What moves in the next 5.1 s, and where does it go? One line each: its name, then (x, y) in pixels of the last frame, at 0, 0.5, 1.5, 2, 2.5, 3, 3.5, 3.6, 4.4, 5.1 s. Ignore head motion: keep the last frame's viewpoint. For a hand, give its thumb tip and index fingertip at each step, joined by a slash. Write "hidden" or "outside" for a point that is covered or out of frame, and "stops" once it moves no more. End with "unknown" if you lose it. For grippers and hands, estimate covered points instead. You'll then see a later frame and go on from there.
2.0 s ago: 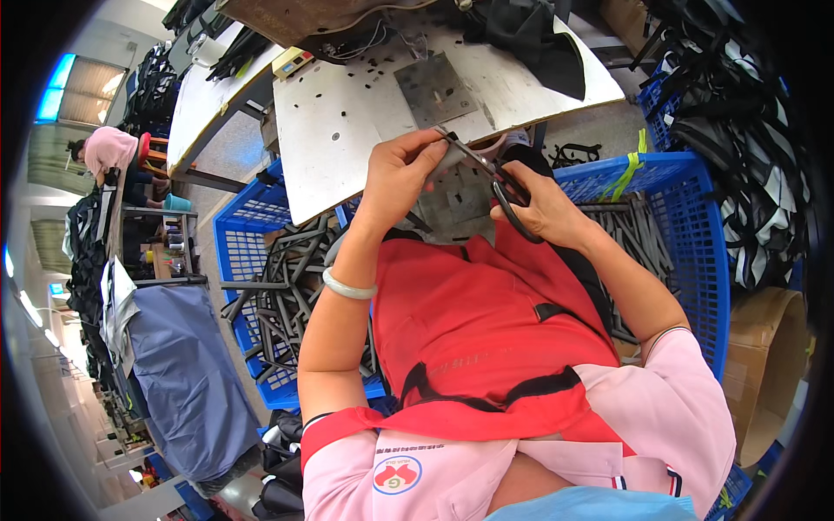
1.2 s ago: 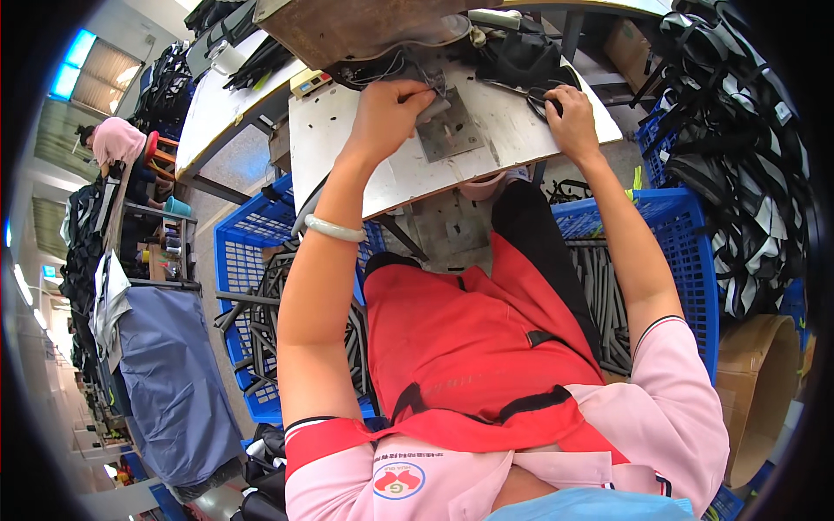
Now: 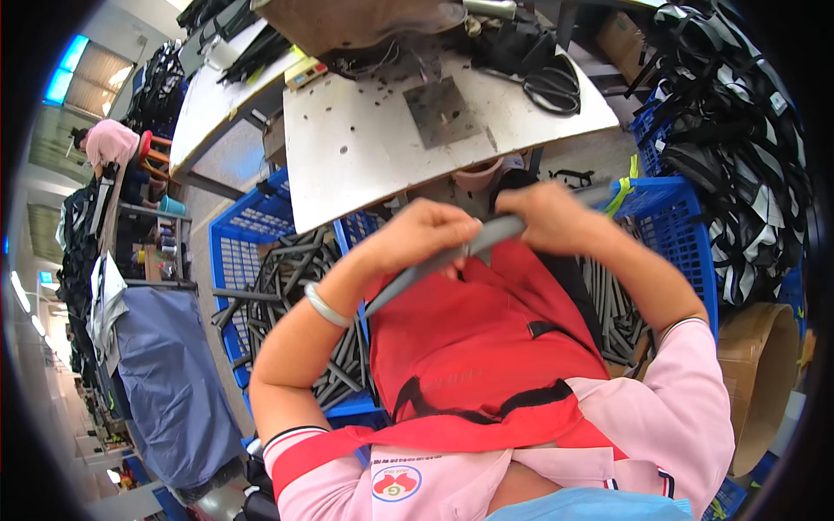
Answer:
long grey and black strip: (480, 237) (443, 128) (394, 100) (415, 207) (335, 263) (343, 241) (336, 272) (387, 261) (448, 156) (429, 109)
bundle of short grey strips: hidden hidden (538, 71) (469, 207) (534, 229) (531, 229) (486, 262) (463, 293) (548, 128) (526, 91)
left hand: (476, 226)/(476, 245) (439, 121)/(439, 123) (397, 80)/(401, 82) (452, 155)/(448, 158) (333, 286)/(330, 281) (343, 254)/(333, 236) (317, 280)/(320, 276) (362, 283)/(368, 269) (452, 158)/(445, 150) (433, 102)/(428, 105)
right hand: (514, 233)/(504, 212) (512, 113)/(505, 97) (513, 77)/(510, 58) (442, 241)/(438, 233) (520, 238)/(502, 224) (516, 238)/(500, 225) (470, 272)/(442, 254) (446, 300)/(405, 270) (521, 153)/(521, 123) (491, 102)/(490, 75)

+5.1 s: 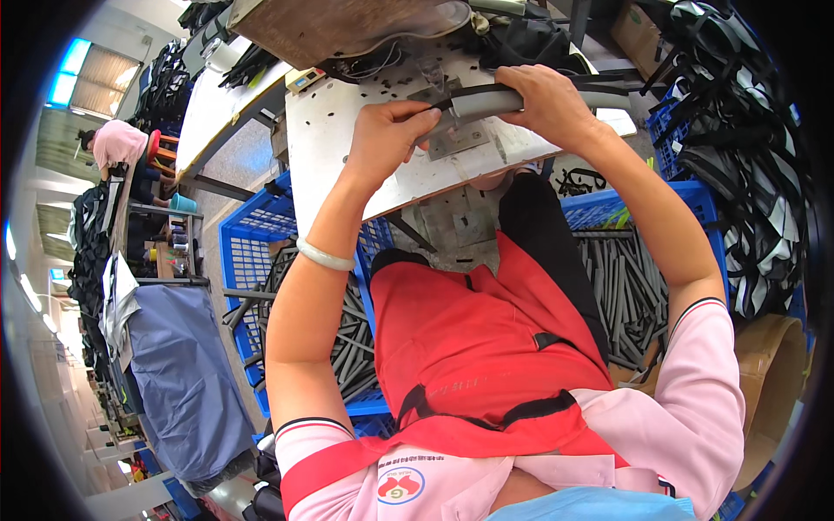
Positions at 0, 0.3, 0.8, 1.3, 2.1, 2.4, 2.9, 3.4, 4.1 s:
long grey and black strip: (437, 117) (437, 114) (388, 156) (412, 225) (457, 110) (451, 103) (392, 178) (453, 201) (454, 110)
bundle of short grey strips: (541, 98) (537, 94) (557, 97) (536, 160) (560, 84) (559, 74) (553, 86) (544, 158) (567, 85)
left hand: (440, 111)/(435, 112) (436, 110)/(431, 110) (408, 112)/(408, 113) (433, 183)/(441, 188) (439, 112)/(438, 112) (436, 103)/(438, 106) (415, 120)/(410, 121) (434, 198)/(438, 207) (441, 111)/(438, 111)
right hand: (503, 109)/(501, 80) (500, 106)/(500, 79) (518, 99)/(523, 75) (505, 187)/(497, 160) (539, 107)/(532, 59) (536, 100)/(531, 51) (551, 108)/(538, 73) (527, 179)/(525, 154) (554, 112)/(546, 71)

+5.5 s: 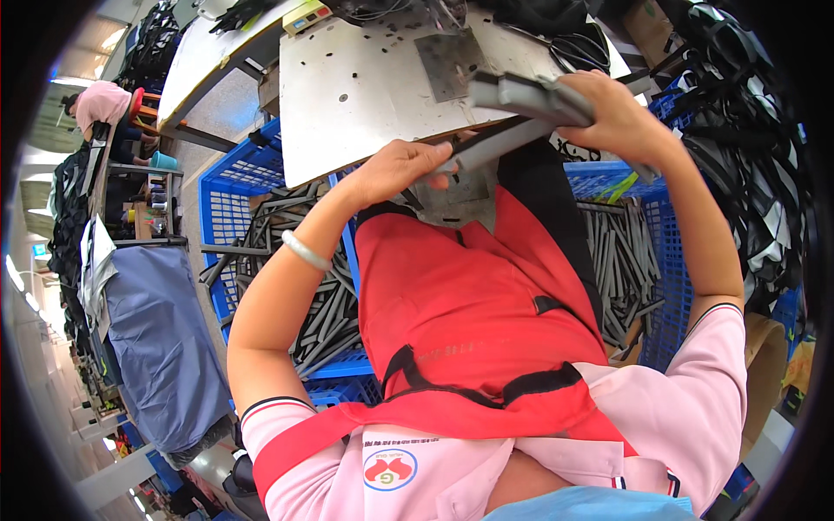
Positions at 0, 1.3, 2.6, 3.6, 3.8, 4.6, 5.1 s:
long grey and black strip: (469, 152) (454, 41) (460, 93) (450, 41) (453, 46) (375, 108) (372, 105)
bundle of short grey strips: (563, 104) (591, 41) (609, 80) (590, 42) (597, 47) (653, 133) (659, 235)
left hand: (451, 152)/(449, 174) (436, 40)/(438, 42) (439, 84)/(437, 82) (414, 38)/(416, 40) (417, 42)/(419, 45) (373, 93)/(374, 100) (367, 101)/(365, 103)
right hand: (568, 133)/(560, 106) (570, 50)/(577, 43) (598, 102)/(589, 76) (567, 53)/(560, 35) (573, 53)/(568, 40) (661, 104)/(637, 89) (656, 226)/(648, 225)

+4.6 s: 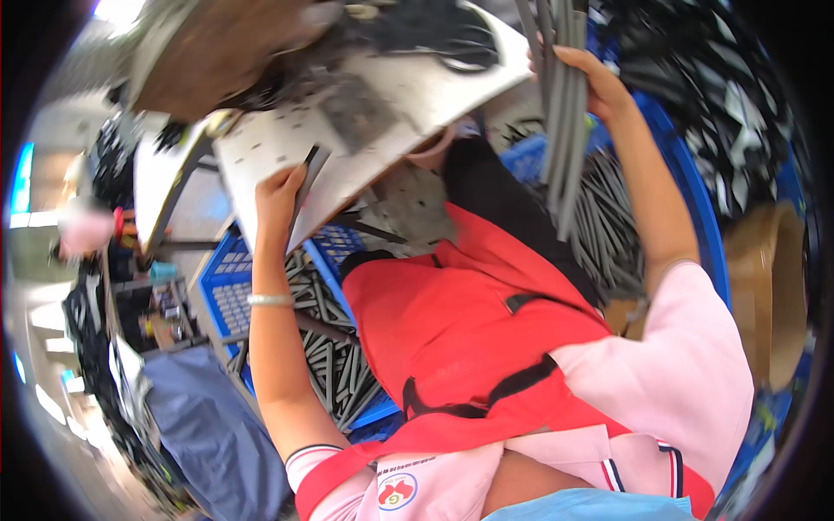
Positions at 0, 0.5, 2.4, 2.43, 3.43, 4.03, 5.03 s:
long grey and black strip: (308, 180) (305, 176) (473, 255) (467, 254) (355, 107) (311, 111) (355, 126)
bundle of short grey strips: (564, 85) (627, 176) hidden hidden hidden hidden hidden
bundle of short grey strips: hidden hidden hidden hidden hidden (421, 40) (446, 57)
left hand: (299, 168)/(305, 172) (299, 176)/(300, 176) (446, 267)/(454, 270) (444, 265)/(452, 267) (337, 115)/(339, 117) (309, 104)/(314, 105) (342, 126)/(346, 128)
right hand: (557, 52)/(531, 49) (620, 168)/(613, 171) (529, 252)/(522, 238) (523, 250)/(514, 230) (401, 86)/(388, 69) (390, 67)/(374, 43) (415, 99)/(399, 64)

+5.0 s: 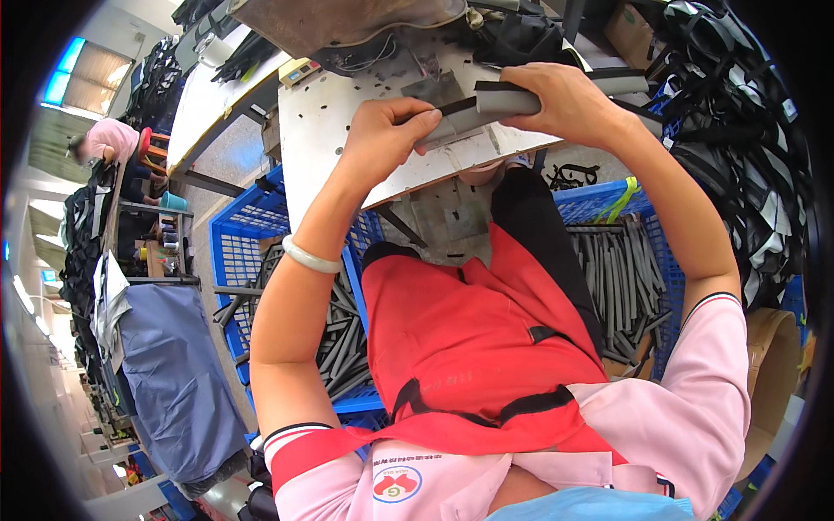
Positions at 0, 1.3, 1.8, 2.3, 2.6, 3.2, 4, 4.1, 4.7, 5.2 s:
long grey and black strip: (450, 121) (509, 164) (450, 153) (448, 101) (447, 89) (492, 167) (451, 105) (451, 102) (436, 79) (507, 165)
bundle of short grey strips: (554, 91) (494, 212) (558, 113) (552, 72) (544, 61) (497, 208) (567, 76) (567, 74) (555, 56) (511, 207)
left hand: (440, 117)/(439, 120) (505, 137)/(494, 132) (427, 155)/(428, 161) (428, 103)/(427, 107) (421, 88)/(424, 94) (486, 146)/(481, 151) (430, 109)/(427, 111) (429, 105)/(429, 108) (416, 82)/(424, 90) (506, 152)/(499, 150)
right hand: (513, 118)/(508, 80) (438, 239)/(430, 222) (549, 143)/(539, 90) (542, 105)/(539, 52) (534, 89)/(530, 37) (455, 238)/(446, 228) (564, 105)/(558, 73) (561, 101)/(557, 73) (549, 85)/(544, 55) (458, 242)/(448, 230)

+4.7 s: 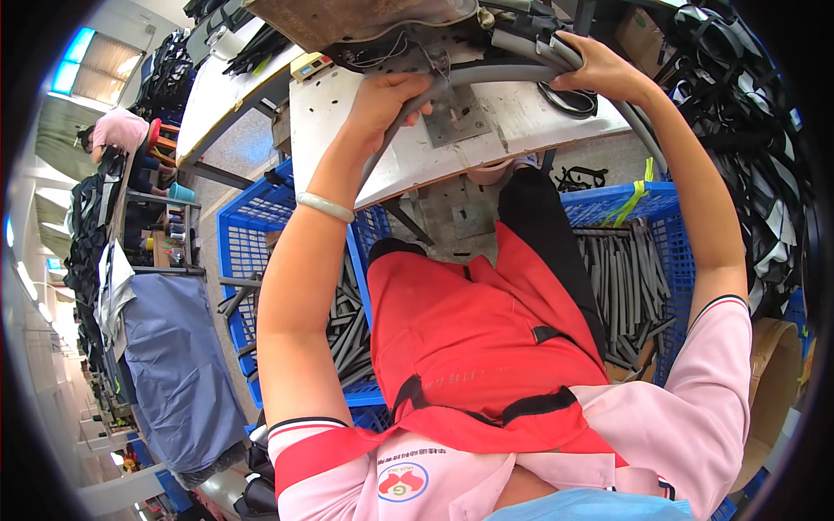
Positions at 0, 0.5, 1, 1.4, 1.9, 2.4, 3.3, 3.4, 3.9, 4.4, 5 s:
long grey and black strip: (446, 78) (514, 164) (464, 162) (453, 108) (447, 91) (406, 83) (466, 220) (469, 185) (453, 107) (446, 89) (357, 156)
bundle of short grey strips: (563, 57) (517, 206) (588, 124) (582, 88) (576, 74) (590, 71) (581, 144) (595, 129) (584, 86) (578, 75) (629, 142)
left hand: (426, 81)/(433, 88) (513, 151)/(506, 149) (433, 168)/(428, 166) (419, 112)/(417, 116) (409, 94)/(412, 100) (389, 86)/(394, 90) (452, 222)/(453, 225) (452, 192)/(452, 196) (426, 108)/(427, 108) (411, 89)/(418, 94) (368, 120)/(372, 137)
right hand: (557, 86)/(553, 57) (463, 239)/(454, 227) (586, 158)/(579, 109) (570, 112)/(564, 81) (561, 93)/(555, 68) (571, 84)/(566, 61) (575, 168)/(566, 127) (586, 153)/(576, 119) (569, 100)/(560, 82) (561, 85)/(549, 69) (613, 128)/(599, 116)

